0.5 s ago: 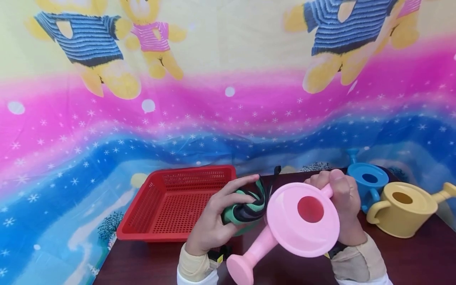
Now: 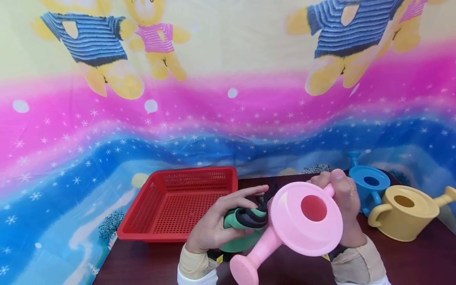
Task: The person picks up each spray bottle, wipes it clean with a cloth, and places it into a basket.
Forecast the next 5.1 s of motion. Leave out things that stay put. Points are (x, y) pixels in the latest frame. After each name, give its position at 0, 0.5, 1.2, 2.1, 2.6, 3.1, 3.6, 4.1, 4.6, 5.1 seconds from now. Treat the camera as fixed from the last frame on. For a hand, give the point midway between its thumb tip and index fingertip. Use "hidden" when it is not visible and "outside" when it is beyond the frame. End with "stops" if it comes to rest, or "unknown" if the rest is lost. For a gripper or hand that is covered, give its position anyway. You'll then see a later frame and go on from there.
pink watering can: (305, 218) (307, 206) (310, 188) (306, 172) (288, 167) (289, 158) (293, 156) (284, 164) stops
green cloth with dark edging: (247, 221) (247, 212) (252, 224) (253, 207) (244, 203) (264, 210) (271, 213) (239, 195) (228, 197) (237, 197)
left hand: (260, 223) (260, 211) (258, 196) (254, 186) (240, 178) (268, 187) (273, 190) (229, 178) (213, 181) (226, 179)
right hand: (328, 185) (337, 180) (352, 173) (345, 156) (326, 168) (325, 166) (330, 163) (322, 164) stops

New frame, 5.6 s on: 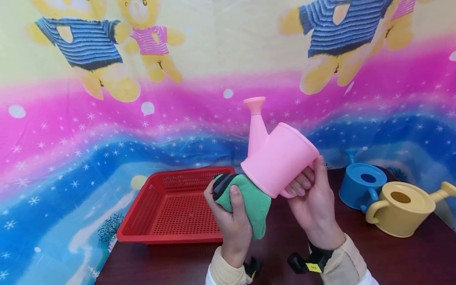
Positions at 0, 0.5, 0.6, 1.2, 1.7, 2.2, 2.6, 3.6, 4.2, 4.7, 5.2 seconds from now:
pink watering can: (280, 161) (253, 173) (241, 178) (185, 197) (181, 214) (183, 213) (187, 219) stops
yellow watering can: (404, 209) (404, 209) (404, 209) (404, 209) (404, 209) (404, 209) (404, 209) (404, 209) (406, 202) (418, 200) (422, 178)
green cloth with dark edging: (244, 201) (180, 198) (163, 201) (135, 203) (135, 205) (138, 204) (159, 201) (186, 194) (193, 196) (187, 197) (196, 186)
left hand: (230, 182) (159, 192) (142, 195) (120, 196) (122, 190) (124, 189) (148, 184) (185, 179) (168, 173) (173, 180) (185, 171)
right hand: (317, 165) (294, 174) (284, 179) (214, 195) (206, 219) (214, 230) (222, 223) (366, 213) (381, 210) (415, 203) (428, 184)

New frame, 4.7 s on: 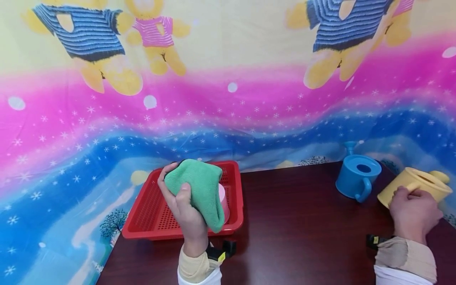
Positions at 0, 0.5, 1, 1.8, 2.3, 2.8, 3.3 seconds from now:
yellow watering can: (415, 190) (416, 168) (394, 142) (370, 130) (371, 130) (365, 136) (343, 142)
green cloth with dark edging: (198, 189) (207, 179) (210, 178) (214, 175) (231, 182) (242, 181) (242, 176)
left hand: (183, 173) (195, 164) (200, 165) (204, 161) (233, 165) (242, 168) (243, 164)
right hand: (410, 193) (425, 175) (410, 151) (383, 154) (370, 155) (358, 157) (346, 159)

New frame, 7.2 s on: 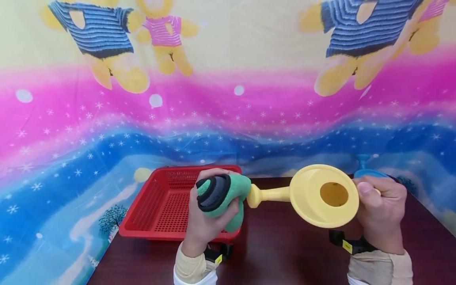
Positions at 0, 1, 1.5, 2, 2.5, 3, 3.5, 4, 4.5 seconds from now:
yellow watering can: hidden (315, 193) (308, 186) (301, 179) (281, 176) (272, 175) (274, 175) (289, 170) (297, 168)
green cloth with dark edging: (224, 198) (230, 198) (220, 199) (208, 195) (206, 187) (211, 185) (217, 184) (232, 189) (241, 192)
left hand: (235, 188) (240, 188) (234, 185) (224, 179) (218, 174) (215, 172) (222, 172) (240, 178) (251, 182)

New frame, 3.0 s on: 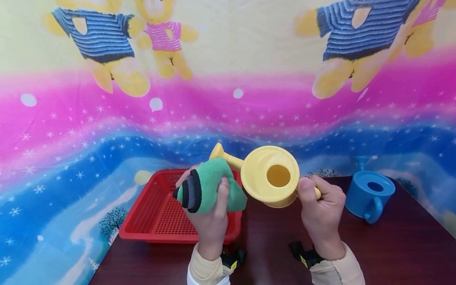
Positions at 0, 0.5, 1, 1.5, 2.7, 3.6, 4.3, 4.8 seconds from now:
yellow watering can: (271, 177) (272, 176) (287, 171) (295, 169) (277, 176) (289, 168) (288, 170) (299, 163)
green cloth with dark edging: (210, 187) (216, 186) (231, 190) (240, 194) (233, 194) (256, 199) (249, 196) (262, 202)
left hand: (215, 173) (221, 174) (239, 179) (250, 183) (243, 182) (263, 191) (255, 187) (269, 193)
right hand: (305, 190) (307, 191) (325, 185) (337, 184) (313, 181) (321, 179) (318, 180) (329, 178)

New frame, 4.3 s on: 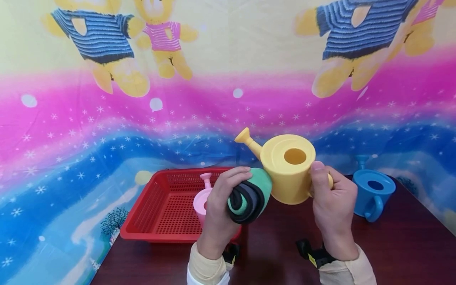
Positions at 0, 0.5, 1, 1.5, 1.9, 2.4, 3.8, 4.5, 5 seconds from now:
yellow watering can: (289, 169) (299, 162) (302, 161) (287, 168) (281, 171) (289, 167) (297, 155) (272, 159) (275, 159)
green cloth with dark edging: (250, 196) (262, 201) (262, 200) (258, 199) (262, 201) (275, 205) (283, 209) (265, 201) (263, 199)
left hand: (256, 186) (270, 192) (270, 193) (266, 190) (269, 190) (283, 196) (289, 199) (269, 190) (266, 187)
right hand: (318, 179) (329, 177) (333, 179) (313, 179) (307, 181) (318, 181) (330, 176) (297, 181) (301, 178)

